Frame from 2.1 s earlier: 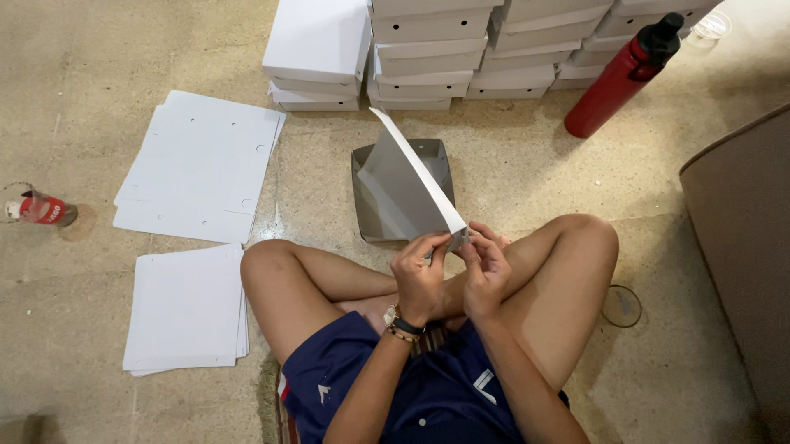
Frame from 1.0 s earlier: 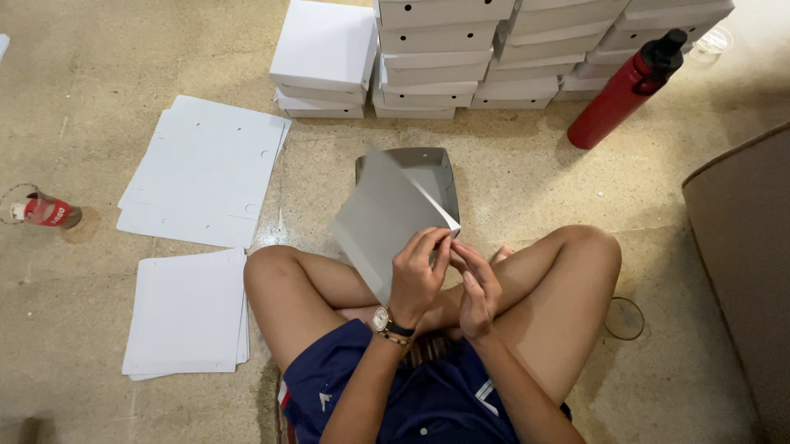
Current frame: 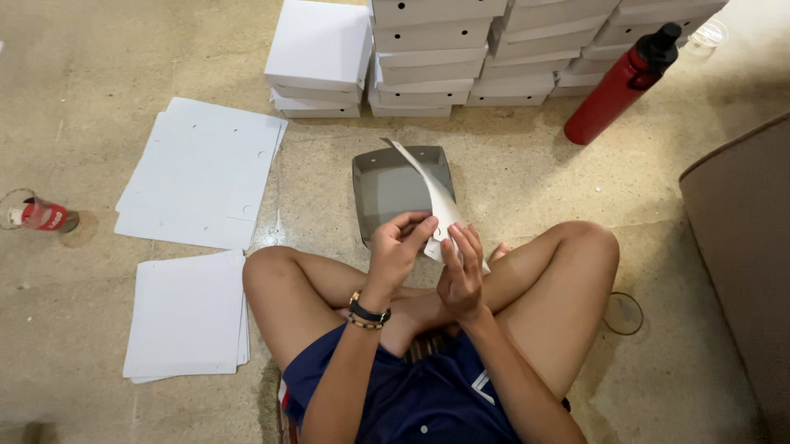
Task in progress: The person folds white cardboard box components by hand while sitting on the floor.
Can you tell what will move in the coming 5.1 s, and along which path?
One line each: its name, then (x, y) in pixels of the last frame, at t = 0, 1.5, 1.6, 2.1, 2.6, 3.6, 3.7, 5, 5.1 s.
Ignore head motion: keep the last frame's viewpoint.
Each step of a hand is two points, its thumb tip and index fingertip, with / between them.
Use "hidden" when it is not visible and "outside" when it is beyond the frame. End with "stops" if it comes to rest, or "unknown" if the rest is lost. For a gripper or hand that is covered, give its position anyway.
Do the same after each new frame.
white cardboard box lid: (434, 203) (424, 200) (420, 202) (407, 217) (441, 204) (432, 200) (431, 200) (411, 189) (417, 194)
left hand: (435, 218)/(435, 214) (458, 249)/(458, 232) (451, 251)/(451, 247) (435, 254)/(435, 252) (422, 245)/(419, 243) (416, 247)/(414, 245) (420, 248)/(418, 246) (425, 242)/(422, 242) (426, 245)/(424, 245)
right hand: (451, 257)/(441, 240) (462, 250)/(466, 243) (461, 247)/(462, 244) (444, 256)/(444, 253) (448, 248)/(447, 242) (437, 244)/(437, 246) (437, 246)/(437, 247) (443, 264)/(427, 251) (459, 246)/(453, 233)

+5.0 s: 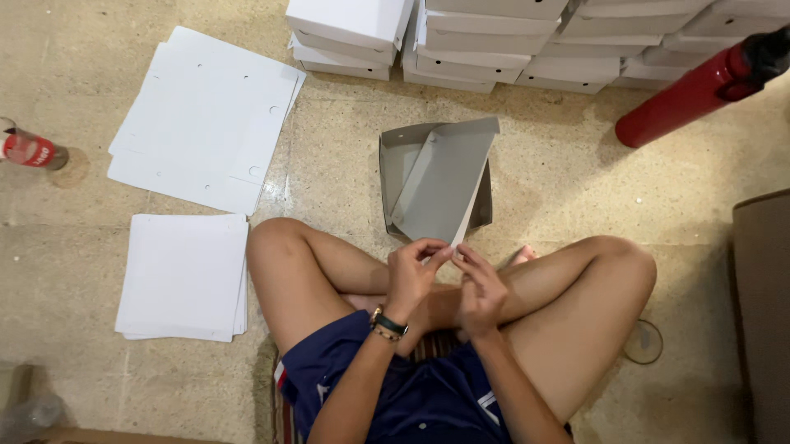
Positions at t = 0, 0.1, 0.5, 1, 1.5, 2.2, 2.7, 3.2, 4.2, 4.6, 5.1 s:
white cardboard box lid: (444, 185) (450, 191) (483, 196) (472, 169) (449, 174) (448, 183) (451, 183) (453, 181) (441, 205) (454, 199) (469, 190)
left hand: (452, 248)/(448, 246) (453, 252)/(449, 250) (440, 271)/(448, 264) (499, 222)/(497, 225) (484, 223)/(485, 228) (490, 234)/(495, 230) (493, 233)/(500, 233) (501, 234)/(507, 225) (493, 279)/(490, 275) (498, 284)/(494, 271) (396, 239)/(368, 228)
right hand: (469, 275)/(453, 258) (488, 256)/(484, 241) (532, 230)/(553, 238) (493, 233)/(505, 231) (503, 233)/(507, 230) (504, 236)/(505, 233) (502, 233)/(505, 228) (505, 252)/(512, 223) (495, 245)/(508, 232) (513, 244)/(528, 232) (518, 242)/(538, 232)

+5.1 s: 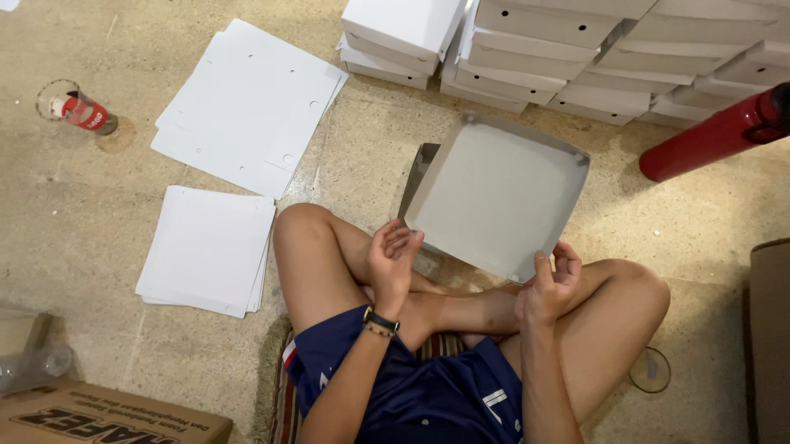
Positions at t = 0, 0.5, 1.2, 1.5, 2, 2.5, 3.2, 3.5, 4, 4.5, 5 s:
white cardboard box lid: (497, 197) (498, 200) (496, 204) (489, 194) (497, 191) (501, 191) (480, 186) (483, 192) (493, 211) (517, 194) (513, 195)
left hand: (424, 234)/(396, 222) (398, 234)/(400, 231) (416, 245)/(416, 235) (440, 245)/(437, 243) (461, 246)/(461, 244) (466, 251)/(471, 241) (476, 261)/(473, 241) (475, 259)/(472, 256) (459, 262)/(461, 264) (468, 265)/(465, 266) (462, 260)/(456, 265)
right hand: (539, 254)/(560, 246) (542, 259)/(566, 252) (563, 238)/(574, 233) (525, 241)/(530, 236) (479, 255)/(480, 255) (476, 254)/(486, 251) (480, 259)/(486, 246) (492, 264)/(493, 245) (494, 241)/(514, 231) (505, 248)/(535, 232) (498, 256)/(528, 240)

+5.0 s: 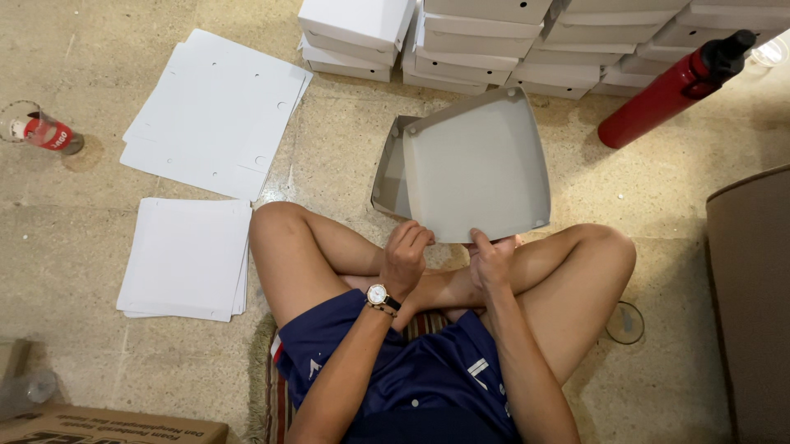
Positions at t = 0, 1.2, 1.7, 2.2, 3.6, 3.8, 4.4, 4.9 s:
white cardboard box lid: (475, 168) (482, 172) (483, 177) (482, 173) (485, 170) (481, 167) (465, 164) (458, 191)
left hand: (434, 236)/(429, 241) (437, 239)/(433, 243) (434, 236)/(437, 230) (437, 234)/(434, 235) (443, 238)/(437, 230) (441, 234)/(435, 235) (446, 247)/(444, 246) (421, 219)/(423, 217)
right hand: (468, 228)/(494, 210) (476, 226)/(498, 210) (475, 225)/(500, 206) (474, 227)/(498, 206) (477, 225)/(498, 206) (475, 222)/(495, 204) (501, 212)/(502, 207) (516, 214)/(527, 202)

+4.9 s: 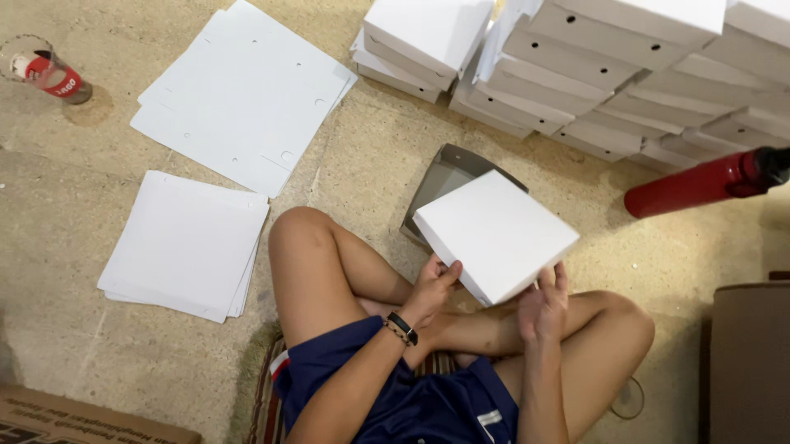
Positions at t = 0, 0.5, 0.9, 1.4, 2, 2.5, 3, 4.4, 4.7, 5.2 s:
white cardboard box lid: (496, 236) (481, 230) (470, 204) (472, 189) (467, 195) (477, 197) (479, 202) (490, 208) (485, 204) (472, 204)
cardboard box base with grey interior: (451, 185) (451, 185) (451, 185) (451, 185) (451, 185) (451, 185) (461, 254) (463, 256) (463, 256) (463, 214)
left hand: (460, 260)/(459, 256) (430, 237)/(426, 215) (428, 195)/(417, 182) (431, 186)/(417, 170) (426, 193)/(413, 178) (435, 200)/(422, 183) (437, 205)/(411, 198) (462, 188)/(432, 162) (477, 163)/(464, 135) (468, 162)/(448, 141)
right hand: (547, 270)/(559, 259) (531, 276)/(539, 252) (493, 253)/(513, 247) (495, 237)/(518, 232) (493, 239)/(517, 231) (506, 239)/(528, 233) (502, 245)/(523, 247) (527, 234)/(554, 231) (525, 185)/(546, 172) (518, 184)/(527, 183)

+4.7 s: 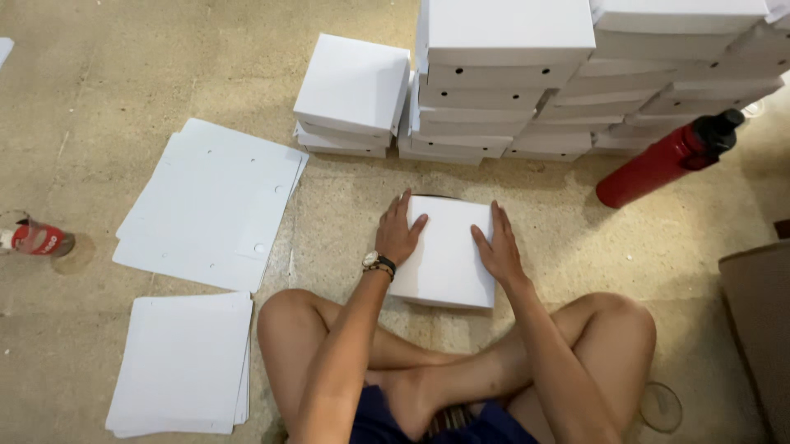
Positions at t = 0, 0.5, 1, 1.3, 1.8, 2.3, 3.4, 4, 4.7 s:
white cardboard box lid: (444, 250) (437, 250) (429, 250) (429, 250) (428, 252) (428, 255) (426, 268) (424, 273) (425, 275)
cardboard box base with grey interior: (442, 303) (437, 257) (430, 258) (431, 257) (430, 260) (430, 263) (428, 275) stops
left hand: (426, 213)/(408, 189) (421, 212)/(399, 195) (410, 212)/(388, 198) (410, 210)/(390, 198) (409, 211)/(389, 198) (408, 217)/(390, 205) (408, 227)/(390, 215) stops
right hand: (476, 224)/(495, 203) (477, 217)/(488, 212) (470, 219)/(479, 221) (473, 220)/(481, 222) (472, 220)/(485, 225) (468, 221)/(478, 218) (467, 240)/(477, 232) stops

